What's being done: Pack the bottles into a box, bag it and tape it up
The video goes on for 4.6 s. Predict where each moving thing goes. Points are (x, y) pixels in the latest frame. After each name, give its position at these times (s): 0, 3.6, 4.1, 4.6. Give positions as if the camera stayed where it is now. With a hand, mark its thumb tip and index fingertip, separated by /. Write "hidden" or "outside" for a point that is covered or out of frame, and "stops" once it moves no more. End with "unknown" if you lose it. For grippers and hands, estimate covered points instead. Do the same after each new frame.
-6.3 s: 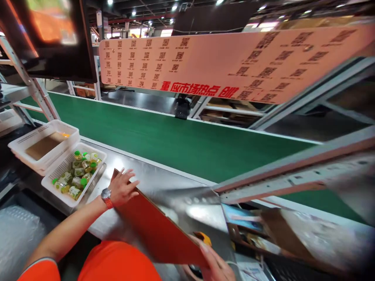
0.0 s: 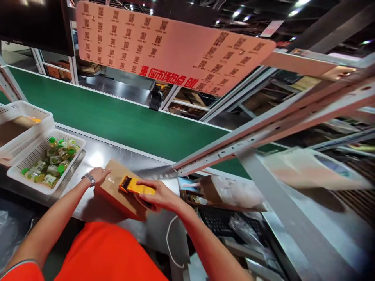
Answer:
brown cardboard box: (121, 191) (39, 241) outside (71, 174)
yellow tape dispenser: (139, 191) hidden (158, 187) (158, 187)
white perforated plastic basket: (48, 161) (48, 161) (80, 167) hidden
left hand: (111, 170)/(104, 179) outside outside (45, 162)/(44, 163)
right hand: (142, 198)/(137, 186) (64, 180)/(61, 172) (97, 186)/(97, 183) unknown

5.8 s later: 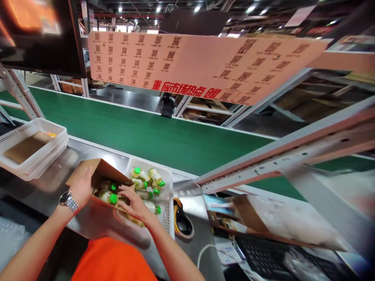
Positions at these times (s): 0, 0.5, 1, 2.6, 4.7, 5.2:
green-capped bottle: (156, 177) (153, 177) (104, 189) (98, 182) stops
green-capped bottle: hidden hidden hidden (139, 190) hidden (84, 187)
green-capped bottle: hidden hidden hidden hidden (102, 177) (87, 177)
left hand: (85, 183)/(91, 167) (86, 186)/(90, 170) (87, 183)/(91, 166) (87, 180)/(90, 165) (89, 179)/(94, 162) (81, 174)/(84, 159)
right hand: (121, 200)/(119, 193) (153, 180)/(155, 174) (101, 199)/(100, 191) (140, 185)/(138, 180) (104, 181)/(103, 172) (142, 182)/(139, 177)

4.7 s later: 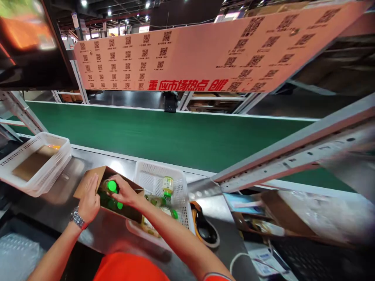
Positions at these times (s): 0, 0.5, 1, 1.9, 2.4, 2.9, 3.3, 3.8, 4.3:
brown cardboard box: (111, 195) (105, 191) (111, 194) (109, 193) (93, 195) stops
green-capped bottle: (110, 187) (94, 188) stops
green-capped bottle: hidden hidden (149, 194) (96, 193) (77, 202) stops
green-capped bottle: (168, 187) (168, 187) (168, 187) (168, 187) (133, 186) (105, 184) (80, 191) stops
green-capped bottle: hidden hidden hidden hidden hidden hidden hidden (142, 211) (133, 188)
left hand: (94, 193)/(98, 175) (86, 188)/(88, 172) (88, 190)/(91, 174) (85, 193)/(88, 175) (66, 203)/(70, 187) (69, 200)/(73, 185) (69, 201)/(72, 185) unknown
right hand: (110, 194)/(108, 183) (152, 189)/(148, 184) (150, 199)/(151, 192) (107, 186)/(105, 180) unknown

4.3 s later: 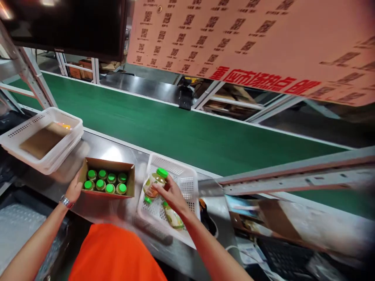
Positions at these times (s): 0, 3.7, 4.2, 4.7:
green-capped bottle: (155, 182) (117, 180) hidden hidden
green-capped bottle: hidden (106, 180) (115, 181) hidden
green-capped bottle: (173, 216) (173, 216) (167, 205) (121, 177)
left hand: (83, 182)/(84, 169) (107, 182)/(112, 173) (112, 189)/(121, 177) unknown
right hand: (153, 184)/(153, 174) (154, 183)/(153, 176) (165, 200)/(169, 189) (119, 178)/(124, 166)

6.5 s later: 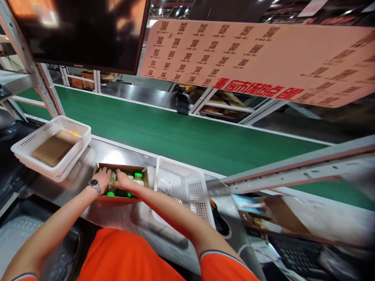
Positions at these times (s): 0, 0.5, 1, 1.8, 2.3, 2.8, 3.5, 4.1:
brown cardboard box: (121, 183) (121, 183) (121, 183) (121, 183) (121, 181) (122, 181) (130, 194) (127, 188)
green-capped bottle: (112, 181) (115, 184) (119, 188) (118, 183) stops
left hand: (105, 187)/(110, 174) (113, 195)/(118, 177) (113, 183)/(118, 182) (114, 183)/(117, 177) (100, 184)/(96, 170) (115, 190)/(106, 189) (115, 191)/(109, 171) (119, 190)/(118, 177)
right hand: (113, 188)/(115, 174) (119, 183)/(117, 181) (126, 181)/(127, 176) (119, 183)/(121, 178) (147, 182)/(147, 170) (131, 185)/(136, 170) (147, 211)/(150, 195) (135, 206)/(135, 190)

